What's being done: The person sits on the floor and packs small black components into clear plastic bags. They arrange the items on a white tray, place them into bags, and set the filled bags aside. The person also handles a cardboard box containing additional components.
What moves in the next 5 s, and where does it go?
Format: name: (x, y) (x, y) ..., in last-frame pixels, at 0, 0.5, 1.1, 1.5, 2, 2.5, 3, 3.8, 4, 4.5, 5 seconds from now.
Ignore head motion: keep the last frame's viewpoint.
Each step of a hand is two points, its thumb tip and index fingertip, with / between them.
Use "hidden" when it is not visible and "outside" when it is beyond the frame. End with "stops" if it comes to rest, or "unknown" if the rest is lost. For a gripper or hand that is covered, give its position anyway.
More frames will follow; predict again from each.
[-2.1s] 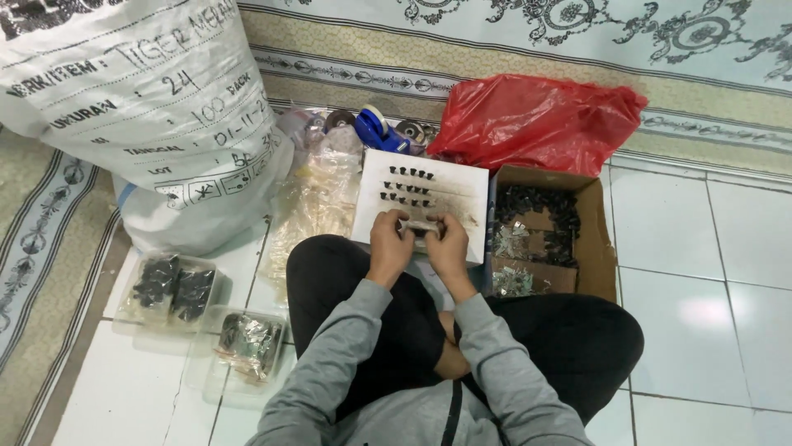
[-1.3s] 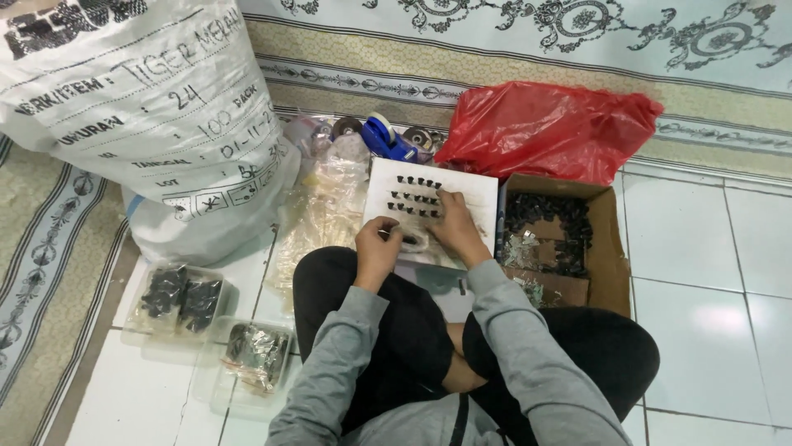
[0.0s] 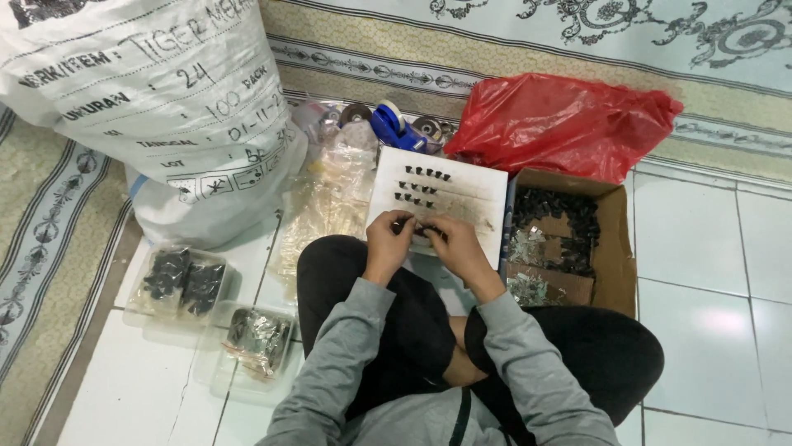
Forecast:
three small black components: (438, 175) (438, 175) (438, 175) (438, 175) (438, 175) (438, 175) (439, 175) (419, 222) (422, 226) hidden hidden
left hand: (412, 219)/(411, 216) (413, 229)/(412, 216) (403, 222)/(406, 216) (404, 223)/(405, 216) (404, 216)/(404, 212) (402, 218)/(403, 214) (406, 217)/(406, 214) (408, 215)/(407, 213) (409, 217)/(409, 215) (407, 225)/(406, 214) (393, 225)/(397, 218)
right hand: (426, 228)/(419, 220) (429, 236)/(432, 225) (449, 224)/(455, 207) (429, 207)/(425, 185) (429, 223)/(424, 213) (428, 219)/(427, 210) (431, 185)/(441, 156) (418, 227)/(411, 218) (423, 233)/(415, 213) (433, 226)/(433, 213) (426, 211)/(426, 196)

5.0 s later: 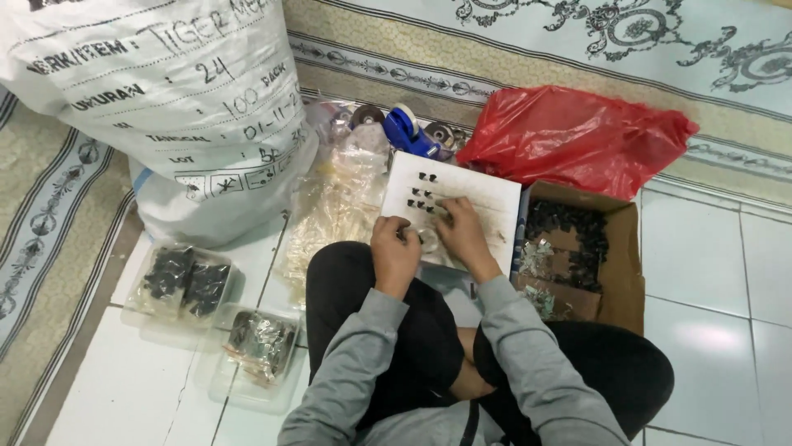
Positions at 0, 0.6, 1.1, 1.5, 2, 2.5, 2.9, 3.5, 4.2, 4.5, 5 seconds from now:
clear plastic bag for black components: (424, 239) (425, 232) (425, 239) (425, 234) (420, 234) (413, 230) (418, 230) (428, 223) (425, 228) (419, 233) (428, 235)
pair of small black components: (427, 176) (427, 176) (427, 176) (427, 176) (427, 176) (427, 176) (427, 176) (427, 176) (440, 207) (425, 229) hidden
bunch of small black components: (417, 196) (417, 196) (417, 196) (417, 196) (413, 197) (417, 225) hidden hidden hidden hidden hidden
left hand: (404, 232)/(408, 225) (405, 221)/(407, 215) (413, 230)/(412, 218) (407, 230)/(409, 219) (400, 226)/(404, 215) (400, 221)/(402, 211) (402, 219)/(404, 207) (414, 222)/(415, 209) (410, 221)/(410, 208) (409, 223)/(410, 209) (419, 230)/(425, 213)
right hand: (437, 219)/(437, 203) (440, 212)/(441, 201) (430, 231)/(421, 216) (429, 221)/(432, 207) (408, 201)/(407, 190) (415, 232)/(410, 222) (426, 219)/(420, 206) (417, 183)/(422, 167) (432, 211)/(432, 198) (422, 235)/(416, 228) (429, 240)/(432, 216)

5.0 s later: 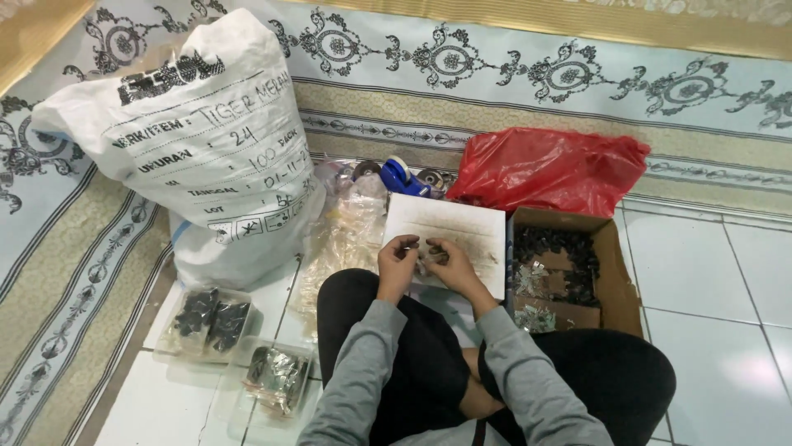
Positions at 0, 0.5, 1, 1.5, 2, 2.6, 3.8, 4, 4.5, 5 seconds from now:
clear plastic bag for black components: (423, 259) (447, 270) (465, 311) (476, 293) (480, 299) (485, 298) (474, 306) (473, 280) (469, 239) (461, 254)
left hand: (414, 253)/(417, 238) (443, 272)/(438, 266) (456, 290)/(453, 280) (483, 277)/(470, 271) (479, 275)/(471, 266) (485, 270)/(481, 259) (486, 281)/(486, 272) (471, 249)/(475, 243) (466, 251)/(474, 238) (455, 229)/(446, 225)
right hand: (425, 264)/(426, 244) (454, 266)/(453, 258) (472, 303)/(477, 298) (485, 280)/(491, 272) (497, 272)/(497, 264) (505, 279)/(506, 266) (507, 271)/(497, 262) (498, 257)/(489, 249) (488, 241)/(474, 236) (481, 284)/(473, 280)

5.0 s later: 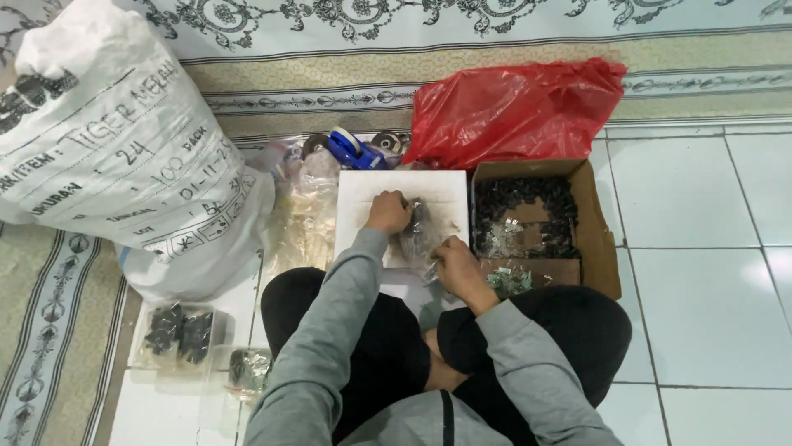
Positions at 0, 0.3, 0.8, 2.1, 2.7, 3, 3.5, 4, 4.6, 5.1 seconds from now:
clear plastic bag for black components: (418, 232) (412, 224) (414, 220) (419, 219) (413, 215) stops
left hand: (409, 205)/(401, 200) (402, 205)/(403, 180) (428, 225)/(416, 189) (431, 236)/(414, 195) (425, 233)/(403, 197) (400, 267)/(407, 257) (408, 290)/(414, 250) (403, 252)/(404, 251) (405, 263)/(405, 256) (400, 233)/(399, 235)
right hand: (441, 262)/(433, 259) (435, 258)/(425, 257) (434, 261)/(426, 257) (430, 262)/(424, 257) (432, 260)/(428, 258) (429, 266)/(419, 260) (432, 285)/(421, 259) (430, 249)/(426, 245) (430, 259)/(428, 248) (430, 228)/(431, 229)

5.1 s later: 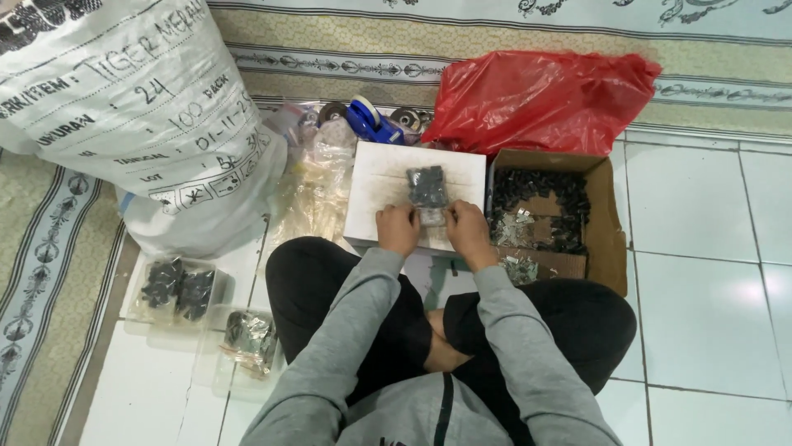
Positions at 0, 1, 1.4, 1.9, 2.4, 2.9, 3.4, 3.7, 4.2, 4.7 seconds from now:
left hand: (416, 213)/(414, 216) (461, 243)/(443, 209) (460, 244)/(442, 211) (464, 248)/(444, 213) (463, 247)/(445, 211) (461, 247)/(444, 213) (454, 250)/(438, 216) (451, 245)/(436, 212) (454, 245)/(438, 212) (458, 248)/(443, 216)
right hand: (447, 212)/(448, 213) (392, 122)/(396, 120) (387, 123)/(388, 126) (393, 125)/(399, 134) (395, 132)/(401, 137) (395, 135)/(396, 137) (415, 139)/(415, 136) (413, 140)/(415, 142) (415, 139)/(417, 138) (444, 202)/(453, 192)

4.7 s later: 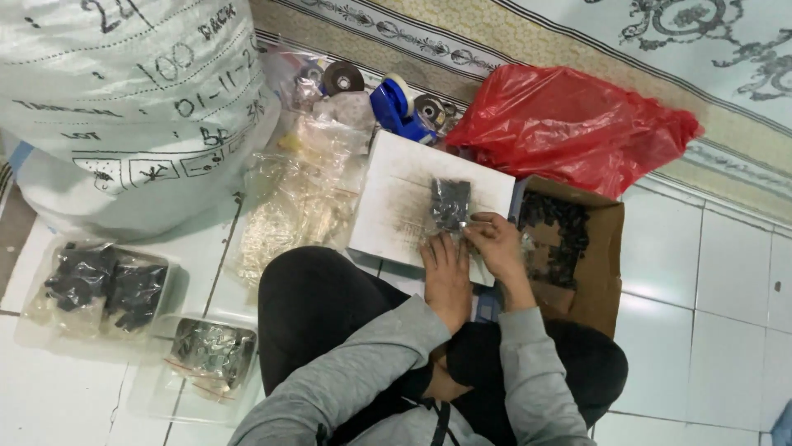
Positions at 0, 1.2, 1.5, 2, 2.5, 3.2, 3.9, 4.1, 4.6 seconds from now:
clear plastic bag for black components: (450, 207) (450, 210) (451, 201) (464, 252) (480, 263) (456, 238) (442, 222) (442, 220) (263, 230)
left hand: (472, 283)/(461, 245) (457, 258)/(455, 243) (459, 242)/(455, 230) (441, 233)/(435, 223) (498, 275)/(478, 243) (458, 250)/(456, 218) (422, 223)/(410, 217) (421, 223)/(416, 214) (205, 267)/(211, 255)
right hand: (463, 229)/(472, 217) (495, 238)/(490, 240) (482, 252)/(484, 248) (485, 251)/(487, 243) (487, 244)/(488, 243) (457, 259)/(466, 225) (455, 225)/(466, 218) (457, 212)/(463, 207) (295, 197)/(299, 190)

